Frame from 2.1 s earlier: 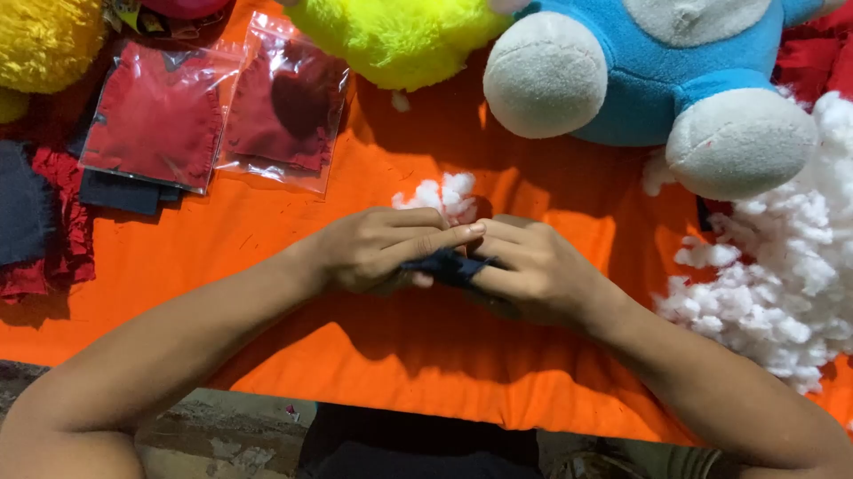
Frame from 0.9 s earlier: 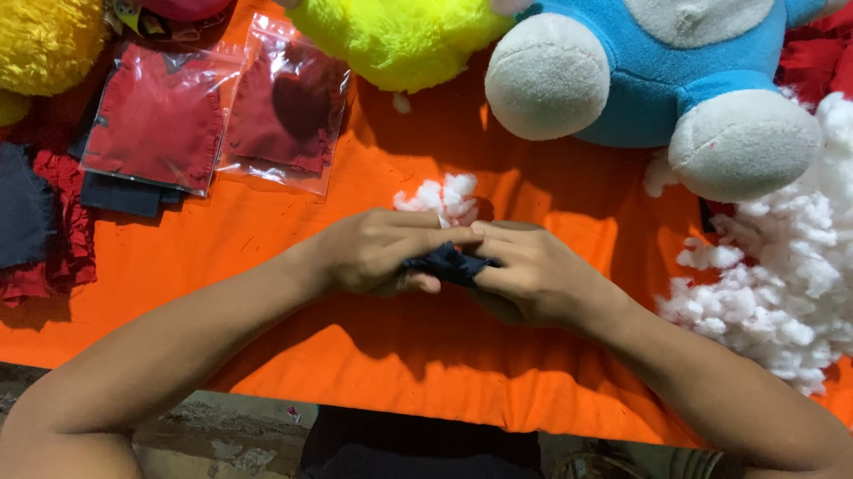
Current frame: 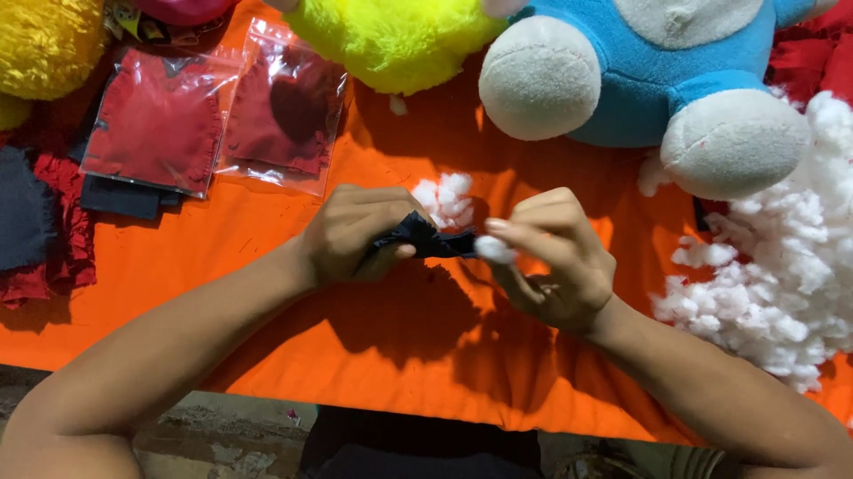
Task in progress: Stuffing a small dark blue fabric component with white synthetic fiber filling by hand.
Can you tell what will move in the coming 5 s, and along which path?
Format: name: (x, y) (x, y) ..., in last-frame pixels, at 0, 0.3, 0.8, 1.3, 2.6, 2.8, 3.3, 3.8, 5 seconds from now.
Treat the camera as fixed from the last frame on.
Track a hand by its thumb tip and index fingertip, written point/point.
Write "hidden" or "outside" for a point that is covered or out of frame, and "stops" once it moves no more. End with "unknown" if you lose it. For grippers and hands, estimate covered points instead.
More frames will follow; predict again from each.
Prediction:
dark blue fabric pouch: (426, 238) (423, 238) (424, 250) (429, 261) (357, 132) (382, 154) (380, 180) (385, 183) (447, 224)
small clump of white fiber filling: (445, 200) (445, 200) (445, 200) (445, 200) (445, 200) (426, 199) (442, 213) (438, 204) (470, 200)
white fiber tuft: (493, 249) (459, 245) (455, 259) hidden hidden hidden hidden hidden hidden
white fiber tuft: hidden hidden hidden hidden hidden hidden hidden (472, 222) (528, 225)
left hand: (415, 250)/(427, 235) (416, 250)/(428, 235) (417, 265)/(438, 237) (420, 274)/(443, 248) (372, 215)/(328, 167) (439, 209)/(424, 148) (445, 216)/(431, 147) (442, 211)/(432, 148) (435, 237)/(440, 219)
right hand: (489, 245)/(486, 231) (475, 267)/(466, 251) (469, 260)/(476, 261) (435, 286)/(455, 277) (448, 256)/(434, 207) (464, 230)/(450, 198) (465, 228)/(472, 207) (469, 224)/(474, 211) (542, 229)/(534, 237)

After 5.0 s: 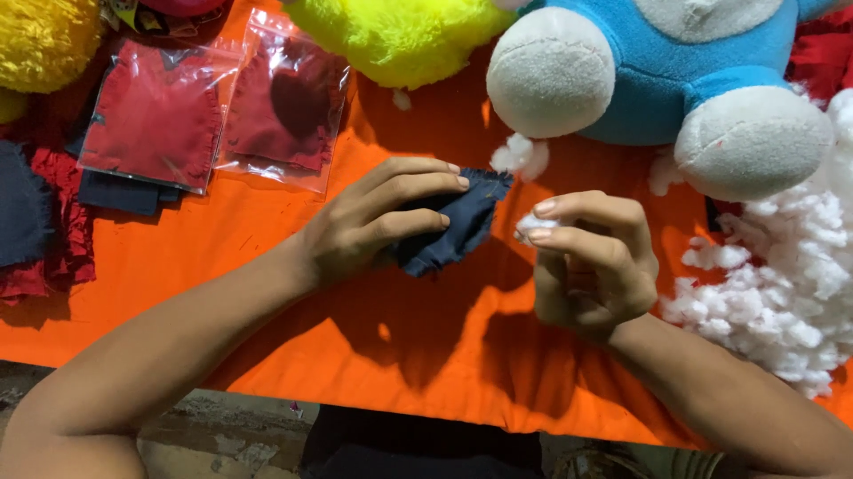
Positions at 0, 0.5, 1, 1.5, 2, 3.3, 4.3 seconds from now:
dark blue fabric pouch: (450, 224) (450, 230) (452, 228) (457, 257) (440, 224) (456, 251) (444, 230)
white fiber tuft: (534, 226) (486, 250) (484, 231) hidden hidden hidden hidden
left hand: (438, 237)/(443, 219) (433, 239)/(443, 222) (435, 225)/(446, 215) (445, 255)/(463, 229) (439, 236)/(439, 199) (451, 259)/(457, 235) (424, 241)/(436, 205)
right hand: (549, 230)/(540, 239) (503, 258)/(498, 254) (481, 244)/(506, 242) (475, 247)/(478, 241) (474, 271)/(472, 244) (471, 239)/(496, 273) (461, 252)/(486, 265)

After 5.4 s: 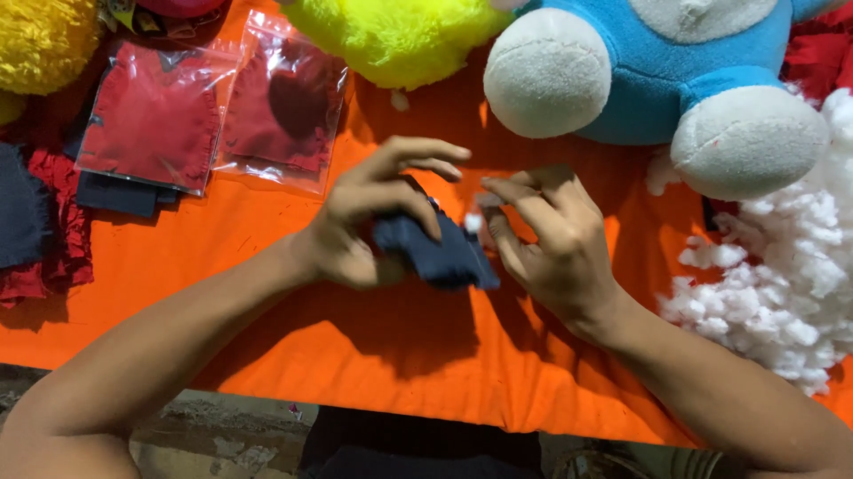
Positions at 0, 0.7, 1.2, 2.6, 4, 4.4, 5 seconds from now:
dark blue fabric pouch: (437, 250) (435, 220) (439, 233) (445, 230) (412, 176) (379, 152) (448, 248)
small clump of white fiber filling: (473, 221) (420, 263) stops
left hand: (418, 247)/(441, 234) (446, 237)/(437, 214) (444, 241)/(452, 218) (437, 237)/(439, 195) (401, 179)/(381, 138) (350, 156)/(323, 142) (434, 239)/(453, 222)
right hand: (496, 201)/(489, 184) (505, 250)/(527, 258) (475, 273)/(485, 232) (459, 250)/(464, 186) (476, 250)/(526, 175) (471, 218)/(462, 208) (509, 204)/(480, 196)

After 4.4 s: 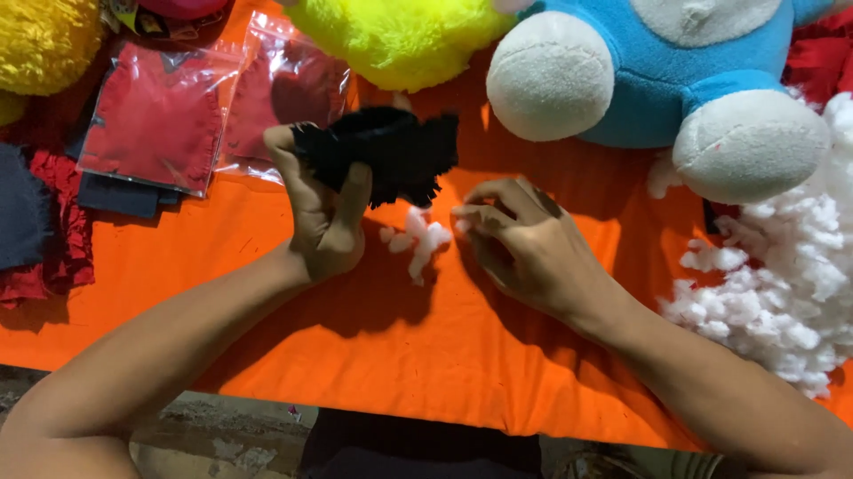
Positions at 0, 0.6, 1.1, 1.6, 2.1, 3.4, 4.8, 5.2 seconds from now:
dark blue fabric pouch: (380, 156) (449, 251) (451, 217) (441, 205) (447, 208) (447, 224) (452, 281) (451, 252)
white fiber tuft: hidden (473, 194) (455, 168) (450, 157) (455, 170) (460, 184) (469, 233) (531, 247)
white fiber tuft: hidden hidden (544, 210) (486, 236) (493, 221) hidden hidden hidden
left hand: (351, 160)/(323, 146) (434, 242)/(453, 225) (449, 213)/(461, 178) (430, 208)/(447, 169) (423, 217)/(453, 179) (438, 223)/(466, 193) (453, 274)/(475, 236) (443, 248)/(456, 231)
right hand: (471, 221)/(462, 212) (509, 207)/(480, 199) (547, 204)/(525, 191) (488, 240)/(491, 231) (494, 229)/(505, 216) (477, 259)/(501, 208) (479, 231)/(468, 213) (530, 254)/(546, 266)

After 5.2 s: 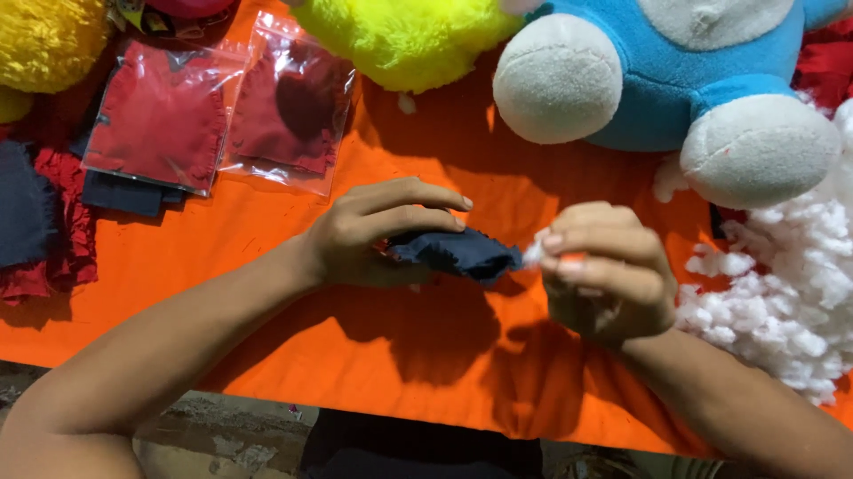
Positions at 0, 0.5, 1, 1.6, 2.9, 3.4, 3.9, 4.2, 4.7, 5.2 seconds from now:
dark blue fabric pouch: (454, 254) (452, 248) (453, 250) (454, 245) (423, 163) (420, 192) (443, 279) (440, 235) (440, 223) (445, 224)
small clump of white fiber filling: hidden hidden hidden hidden (419, 245) (469, 230) (464, 235) (441, 255) stops
white fiber tuft: (536, 250) (496, 272) hidden hidden hidden hidden hidden hidden hidden hidden
white fiber tuft: hidden hidden hidden hidden hidden hidden hidden (530, 249) (479, 238) (485, 256)
left hand: (447, 250)/(461, 233) (449, 244)/(461, 227) (447, 250)/(462, 227) (445, 242)/(462, 229) (418, 190)/(412, 160) (458, 227)/(431, 201) (463, 272)/(452, 245) (452, 236)/(439, 208) (455, 223)/(452, 196) (458, 221)/(450, 196)
right hand: (535, 257)/(551, 270) (498, 282)/(539, 299) (471, 270)/(486, 277) (482, 232)/(454, 208) (456, 271)/(437, 240) (495, 224)/(484, 215) (480, 234)/(472, 220) (521, 249)/(528, 238) (485, 255)/(507, 234) (486, 254)/(500, 245)

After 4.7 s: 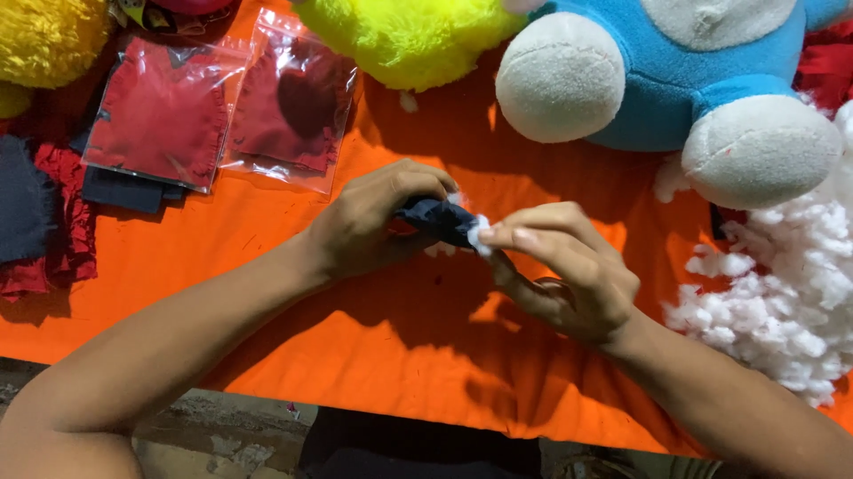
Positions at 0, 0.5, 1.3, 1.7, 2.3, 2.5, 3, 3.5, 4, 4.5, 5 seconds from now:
dark blue fabric pouch: (441, 221) (446, 222) (449, 230) (448, 230) (447, 237) (443, 238) (444, 243) (440, 244) (437, 231) (434, 280) (438, 229)
white fiber tuft: (480, 236) (486, 254) hidden hidden hidden hidden hidden hidden hidden hidden hidden
left hand: (456, 221)/(454, 194) (458, 219)/(451, 194) (457, 226)/(463, 205) (457, 229)/(460, 206) (450, 246)/(460, 210) (449, 241)/(460, 207) (451, 237)/(464, 211) (448, 235)/(463, 212) (455, 237)/(456, 213) (452, 272)/(440, 256) (452, 231)/(450, 206)
right hand: (486, 253)/(508, 231) (487, 251)/(500, 243) (471, 263)/(497, 197) (489, 237)/(470, 233) (486, 236)/(479, 231) (477, 259)/(462, 215) (490, 266)/(461, 262) (482, 251)/(445, 229) (464, 256)/(440, 227) (477, 224)/(475, 211) (507, 204)/(497, 220)

